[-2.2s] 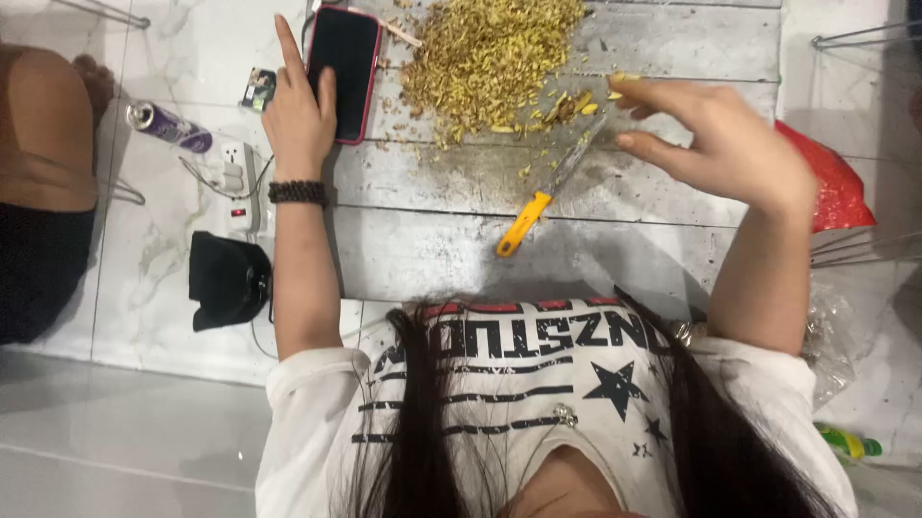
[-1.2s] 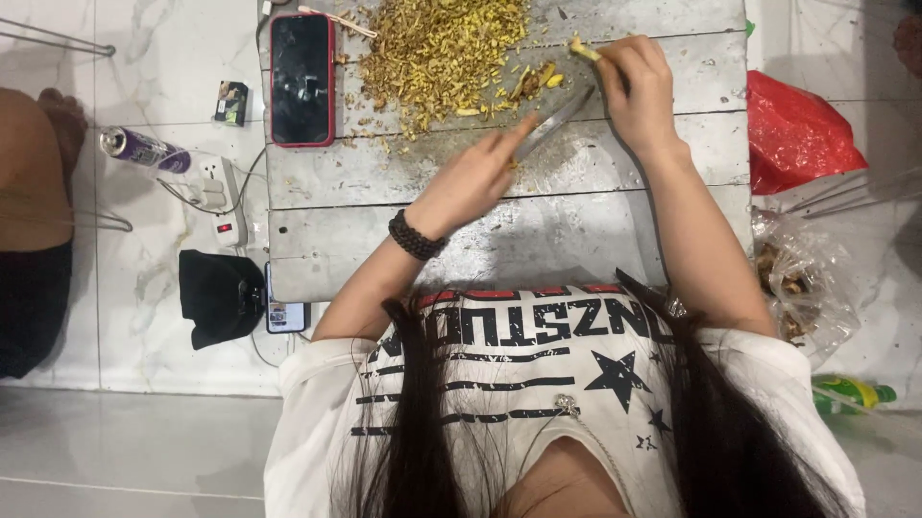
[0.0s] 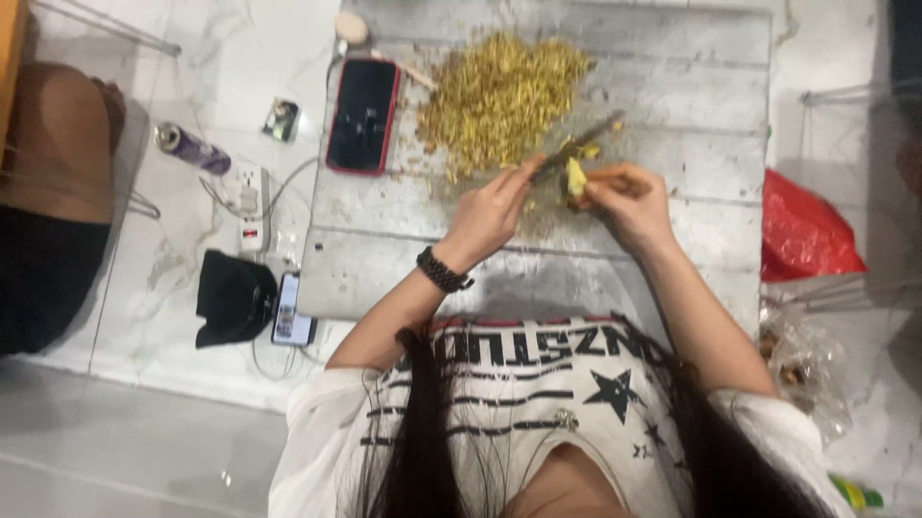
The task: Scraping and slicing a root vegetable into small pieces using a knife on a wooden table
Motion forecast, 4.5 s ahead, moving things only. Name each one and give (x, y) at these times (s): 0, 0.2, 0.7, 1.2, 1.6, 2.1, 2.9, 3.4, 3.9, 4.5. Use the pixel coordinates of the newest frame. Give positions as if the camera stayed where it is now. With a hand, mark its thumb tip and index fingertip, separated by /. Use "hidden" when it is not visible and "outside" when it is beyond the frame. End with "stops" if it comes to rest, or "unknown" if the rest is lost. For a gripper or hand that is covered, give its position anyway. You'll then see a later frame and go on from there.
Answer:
knife with yellow handle: (553, 163) (513, 126) (497, 71) (501, 45) (503, 53) (509, 64) (540, 240) (534, 233) (522, 251) (542, 236)
partly peeled yellow root piece: (578, 180) (576, 175) (571, 96) (589, 59) outside (581, 56) (596, 229) (582, 237) (576, 232) (576, 230)
left hand: (527, 191)/(545, 157) (486, 159)/(499, 123) (475, 106)/(481, 49) (483, 79)/(453, 8) (484, 83)/(447, 4) (495, 87)/(477, 23) (516, 259)/(528, 215) (504, 261)/(530, 215) (490, 290)/(515, 253) (504, 277)/(540, 236)
right hand: (584, 186)/(590, 173) (573, 190)/(580, 172) (602, 119)/(585, 98) (605, 71)/(593, 66) outside (594, 63)/(594, 56) (594, 253)/(596, 234) (574, 249)/(575, 242) (574, 245)/(577, 236) (571, 241)/(576, 233)

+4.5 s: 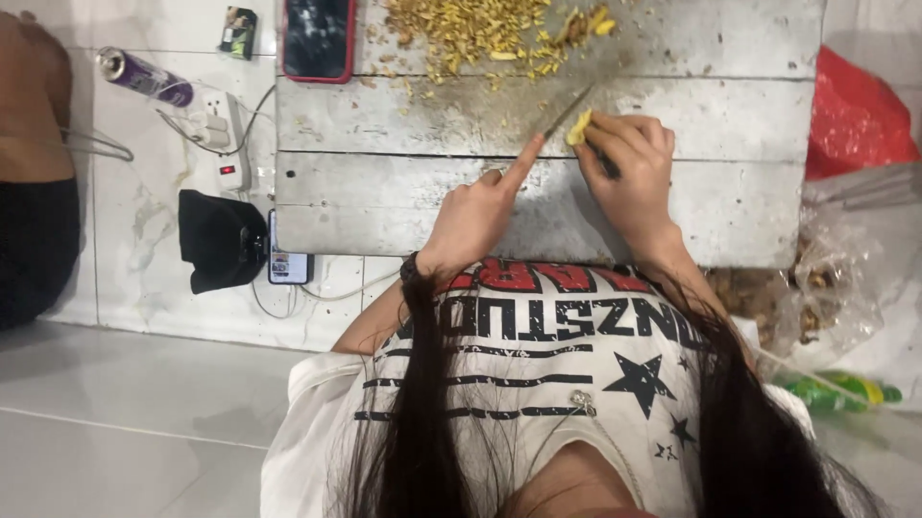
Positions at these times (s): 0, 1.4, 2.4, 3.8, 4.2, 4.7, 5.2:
knife with yellow handle: (542, 140) (557, 153) (557, 144) (531, 153) (534, 156) (549, 146) (561, 146)
left hand: (499, 195)/(540, 141) (518, 200)/(560, 162) (509, 196)/(552, 149) (497, 211)/(519, 162) (496, 213)/(517, 168) (511, 204)/(543, 150) (529, 192)/(566, 152)

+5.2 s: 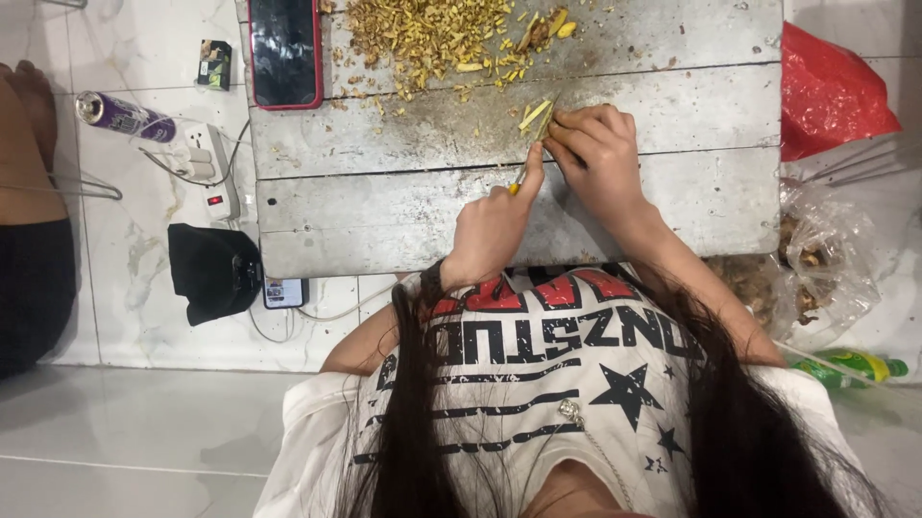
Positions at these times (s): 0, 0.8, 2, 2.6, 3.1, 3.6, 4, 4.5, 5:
left hand: (509, 195)/(541, 152) (484, 223)/(515, 166) (494, 211)/(517, 157) (491, 224)/(521, 174) (497, 213)/(516, 153) (488, 221)/(518, 156) (501, 203)/(530, 159) (499, 208)/(521, 151) (498, 210)/(524, 155)

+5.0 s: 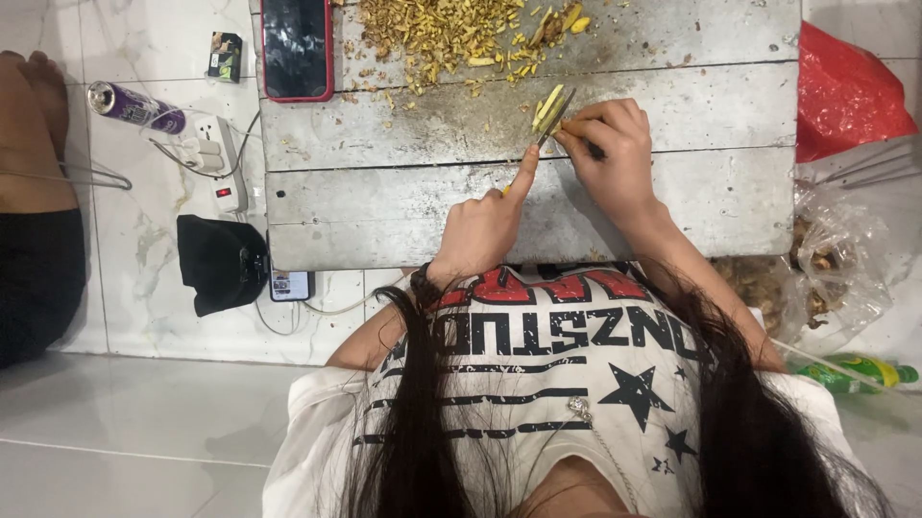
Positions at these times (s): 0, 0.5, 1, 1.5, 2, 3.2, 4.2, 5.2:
knife with yellow handle: (539, 142) (538, 139) (535, 149) (541, 138) (527, 152) (530, 151) (529, 149) (456, 7)
left hand: (507, 208)/(534, 153) (503, 204)/(532, 148) (494, 219)/(526, 169) (505, 202)/(532, 143) (515, 195)/(516, 135) stops

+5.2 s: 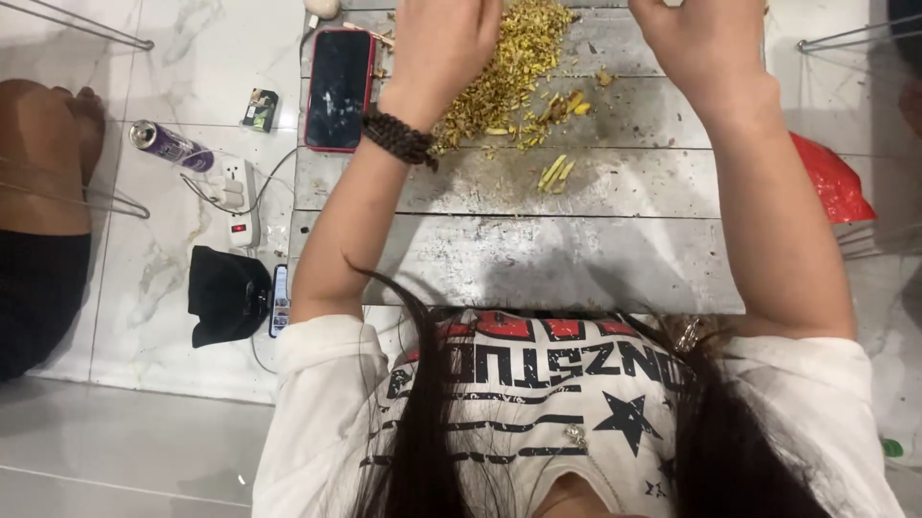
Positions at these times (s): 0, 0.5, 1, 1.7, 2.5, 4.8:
knife with yellow handle: (485, 91) (454, 22) (441, 68) (463, 85) (469, 105) (472, 83)

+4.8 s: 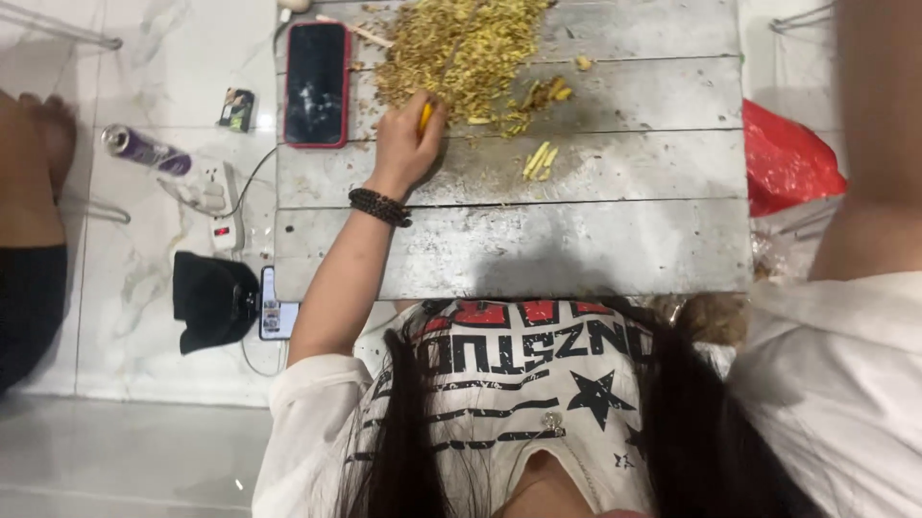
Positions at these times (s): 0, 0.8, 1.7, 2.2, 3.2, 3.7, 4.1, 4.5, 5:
knife with yellow handle: (448, 69) (447, 84) (451, 82) (459, 91) (534, 129) (546, 123) (539, 123) (548, 121) (520, 109)
left hand: (440, 107)/(437, 113) (444, 112)/(434, 125) (444, 114)/(442, 115) (446, 120)/(448, 118) (508, 155)/(500, 154) (519, 153)/(510, 147) (516, 153)/(503, 153) (517, 153)/(524, 110) (496, 151)/(502, 112)
right hand: (403, 92)/(390, 66) (528, 198)/(508, 173) (534, 190)/(518, 163) (523, 177)/(524, 159) (552, 142)/(552, 135) (549, 144)/(547, 140) (539, 152)/(541, 144) (561, 123)/(564, 124) (551, 137)/(553, 136)

